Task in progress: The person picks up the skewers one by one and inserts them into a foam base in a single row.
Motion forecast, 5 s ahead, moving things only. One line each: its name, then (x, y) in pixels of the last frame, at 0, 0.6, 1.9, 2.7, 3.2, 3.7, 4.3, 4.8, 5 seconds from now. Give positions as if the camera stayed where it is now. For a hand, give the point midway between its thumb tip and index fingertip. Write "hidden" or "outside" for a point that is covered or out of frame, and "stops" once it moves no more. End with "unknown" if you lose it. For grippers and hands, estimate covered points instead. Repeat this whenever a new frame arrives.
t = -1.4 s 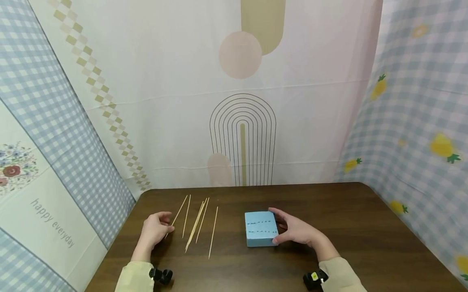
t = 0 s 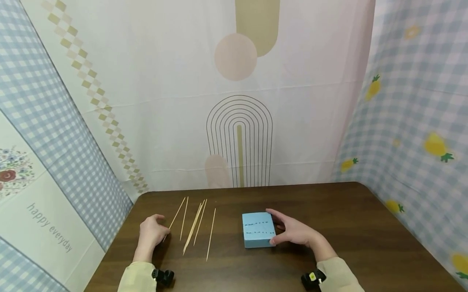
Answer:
thin bamboo skewer: (173, 219) (170, 220) (169, 220) (170, 221) (168, 219) (169, 216) (204, 193) (241, 201) (242, 210)
left hand: (166, 224) (166, 227) (163, 228) (162, 230) (161, 228) (164, 222) (214, 206) (249, 215) (248, 219)

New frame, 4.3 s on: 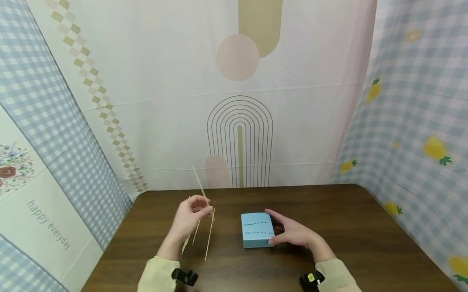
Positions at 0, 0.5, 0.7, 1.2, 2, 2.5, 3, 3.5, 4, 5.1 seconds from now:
thin bamboo skewer: (203, 193) (241, 201) (241, 210) (242, 210) (246, 214) stops
left hand: (214, 206) (248, 215) (248, 219) (248, 220) (249, 225) stops

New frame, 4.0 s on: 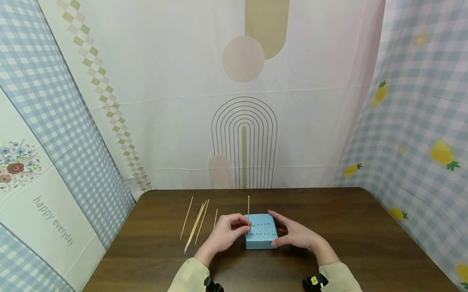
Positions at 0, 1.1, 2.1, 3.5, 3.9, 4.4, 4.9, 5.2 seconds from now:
left hand: (252, 226) (252, 227) (252, 227) (196, 211) (190, 216) (189, 218) stops

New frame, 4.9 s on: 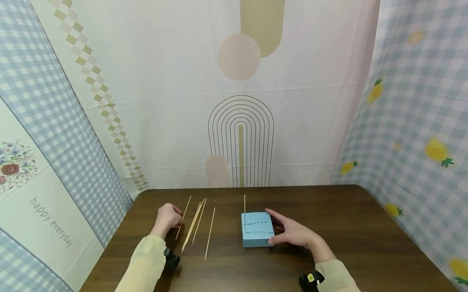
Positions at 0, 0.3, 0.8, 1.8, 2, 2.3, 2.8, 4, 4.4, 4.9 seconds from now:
thin bamboo skewer: (184, 217) (184, 217) (182, 218) (180, 214) (182, 201) (203, 190) (272, 205) (275, 209) stops
left hand: (184, 219) (184, 219) (182, 219) (178, 218) (183, 208) (209, 195) (276, 213) stops

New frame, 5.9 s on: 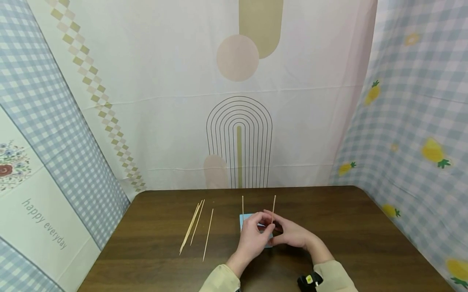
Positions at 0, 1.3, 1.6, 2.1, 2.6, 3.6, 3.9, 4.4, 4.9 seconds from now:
left hand: (275, 222) (275, 223) (276, 221) (274, 212) (236, 202) (190, 222) (188, 222) (187, 223) (183, 223)

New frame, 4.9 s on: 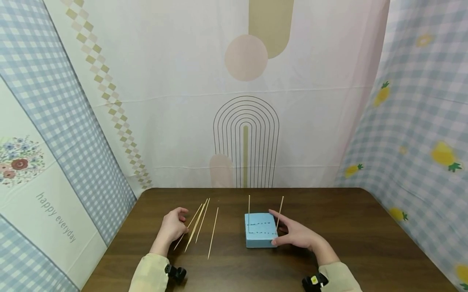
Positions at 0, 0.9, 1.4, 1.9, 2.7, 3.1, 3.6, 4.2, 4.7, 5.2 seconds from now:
thin bamboo skewer: (188, 226) (183, 217) (181, 205) (182, 195) (188, 183) (207, 187) (241, 195) (271, 215) (273, 214) (274, 213)
left hand: (188, 221) (184, 215) (184, 205) (185, 194) (197, 188) (215, 196) (250, 205) (275, 219) stops

